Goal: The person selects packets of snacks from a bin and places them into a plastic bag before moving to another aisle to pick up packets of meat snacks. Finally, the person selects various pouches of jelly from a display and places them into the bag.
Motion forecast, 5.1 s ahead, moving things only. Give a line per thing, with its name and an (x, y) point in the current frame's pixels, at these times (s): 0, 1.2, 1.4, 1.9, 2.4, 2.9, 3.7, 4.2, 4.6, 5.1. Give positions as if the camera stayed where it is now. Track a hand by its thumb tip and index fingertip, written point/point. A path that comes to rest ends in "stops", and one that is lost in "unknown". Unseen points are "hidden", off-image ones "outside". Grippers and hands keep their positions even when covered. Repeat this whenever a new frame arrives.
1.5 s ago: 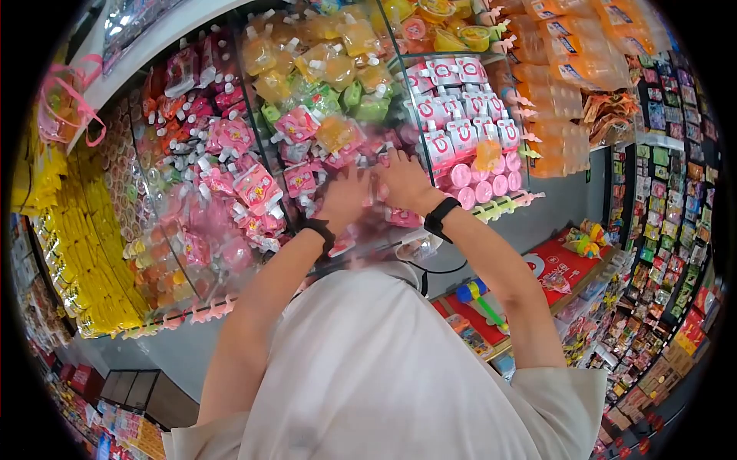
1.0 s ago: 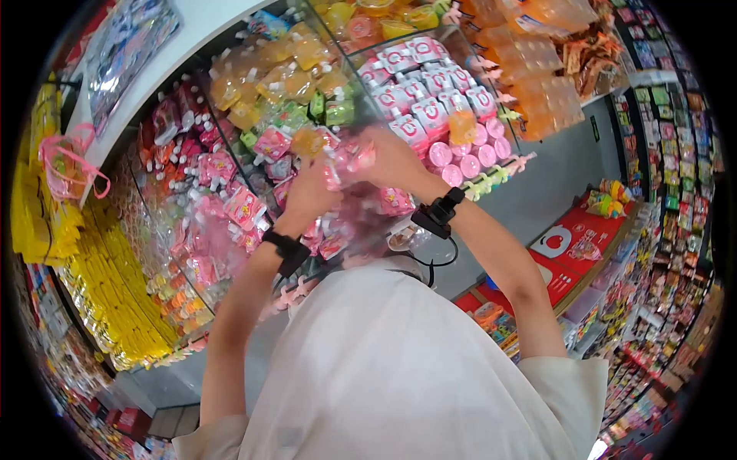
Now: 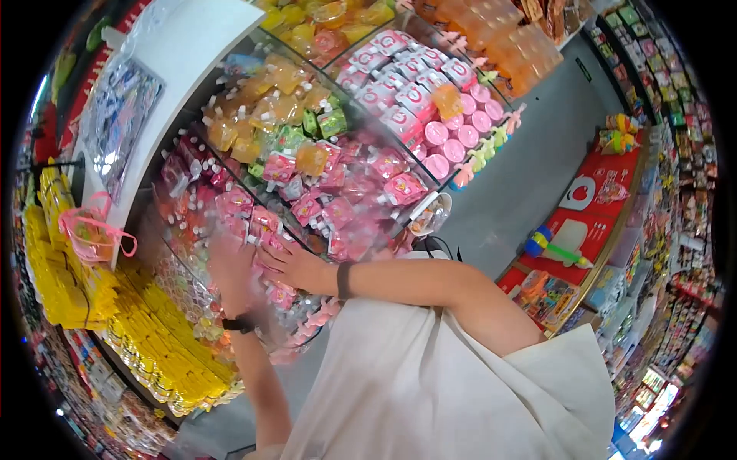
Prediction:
handful of pink spouted jelly pouches: hidden hidden hidden (397, 200) (396, 189) (409, 164) (438, 167) (369, 188) (262, 243) (270, 250)
handful of pink jelly pouches: hidden hidden hidden hidden hidden (389, 177) (399, 177) (235, 244) (223, 277) (226, 274)
left hand: (251, 245)/(221, 231) (371, 223)/(360, 177) (383, 214)/(366, 167) (374, 210)/(357, 171) (391, 211)/(381, 194) (395, 195)/(379, 166) (400, 190)/(408, 165) (247, 248)/(217, 244) (230, 287)/(205, 288) (241, 297)/(213, 293)
right hand: (287, 278)/(265, 269) (408, 198)/(365, 172) (398, 196)/(367, 169) (396, 196)/(373, 179) (393, 192)/(376, 180) (391, 171)/(389, 156) (430, 149)/(424, 145) (340, 175)/(340, 173) (263, 290)/(241, 259) (317, 252)/(310, 218)

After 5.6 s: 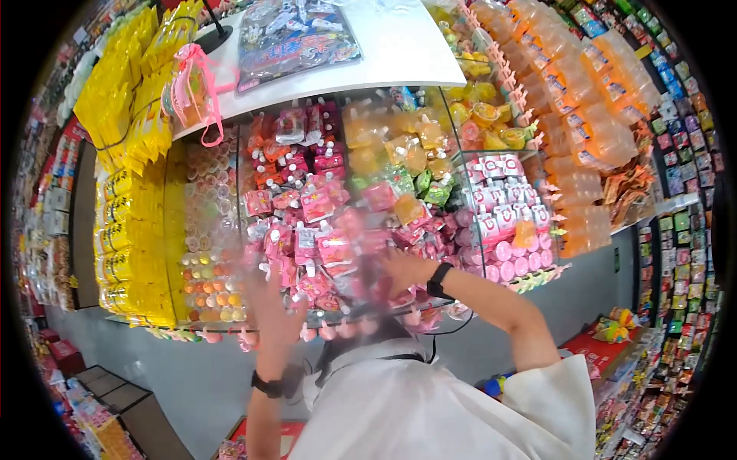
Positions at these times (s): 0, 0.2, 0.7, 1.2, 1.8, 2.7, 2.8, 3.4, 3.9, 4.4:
orange jelly pouch: (408, 208) (408, 208) (408, 208) (408, 208) (408, 208) (408, 208) (408, 208) (406, 209) (420, 212) (429, 226)
pink jelly pouch with cartoon label: (379, 197) (379, 197) (379, 197) (379, 197) (379, 197) (379, 197) (379, 197) (379, 197) (382, 198) (394, 206)
left hand: (296, 295)/(270, 262) (334, 306)/(312, 270) (387, 297)/(384, 269) (388, 301)/(391, 277) (386, 283)/(368, 233) (297, 323)/(293, 310) (293, 325)/(291, 310) (375, 327)/(385, 293) (393, 219)/(388, 181) (397, 234)/(393, 225)
right hand: (393, 293)/(374, 252) (408, 304)/(376, 277) (398, 296)/(379, 280) (405, 302)/(382, 288) (418, 259)/(400, 228) (351, 298)/(337, 273) (378, 287)/(375, 264) (395, 225)/(406, 205) (412, 216)/(431, 198) (436, 224)/(437, 213)

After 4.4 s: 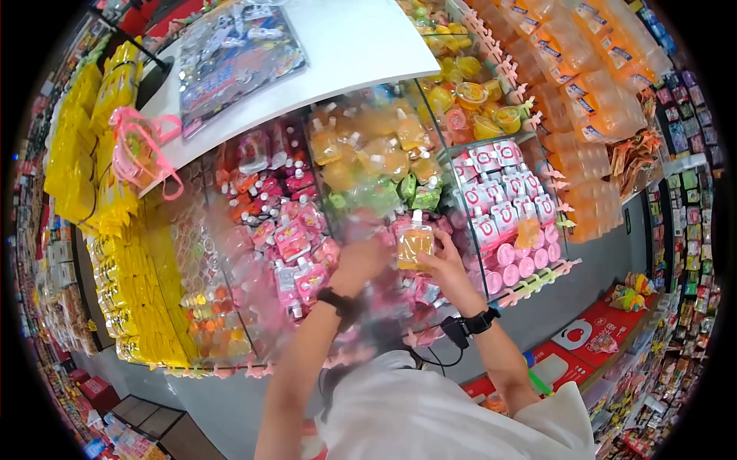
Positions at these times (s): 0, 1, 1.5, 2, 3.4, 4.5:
orange jelly pouch: (416, 246) (337, 365) (359, 343) (399, 294) (379, 158) (379, 158)
pink jelly pouch with cartoon label: (379, 222) (407, 233) (407, 233) (407, 233) (375, 263) (317, 287)
left hand: (383, 257)/(378, 246) (296, 413)/(312, 395) (346, 397)/(353, 379) (401, 309)/(397, 325) (376, 271)/(351, 252) (347, 313)/(336, 298)
right hand: (421, 251)/(423, 233) (309, 407)/(318, 381) (341, 395)/(339, 381) (406, 314)/(403, 324) (392, 280)/(390, 242) (385, 258)/(386, 240)

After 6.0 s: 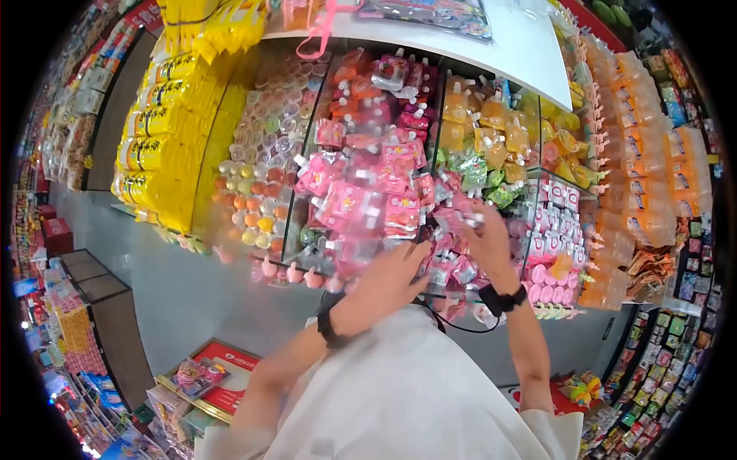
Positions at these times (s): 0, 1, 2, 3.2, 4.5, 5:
pale pink jelly pouch: hidden hidden hidden (460, 258) (475, 279) (372, 256)
left hand: (426, 277)/(427, 247) (317, 270)/(310, 258) (453, 253)/(438, 235) (452, 272)/(443, 258) (462, 282)/(459, 278) (366, 269)/(361, 269)
right hand: (461, 224)/(469, 210) (330, 256)/(331, 233) (484, 244)/(484, 229) (466, 244)/(460, 240) (478, 278)/(472, 261) (495, 254)/(490, 247)

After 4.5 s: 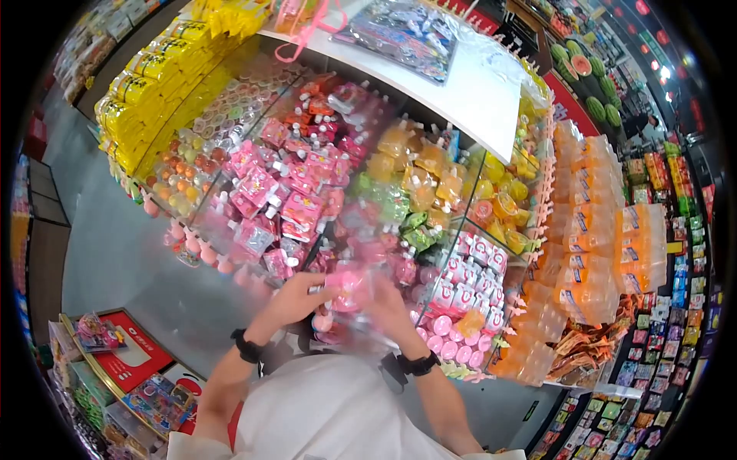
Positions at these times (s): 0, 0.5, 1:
pale pink jelly pouch: (348, 287) (256, 235) (256, 235)
left hand: (337, 291)/(338, 289) (251, 251)/(249, 252) (282, 258)/(274, 239)
right hand: (357, 294)/(357, 277) (391, 284)/(388, 278) (388, 274)/(402, 252)

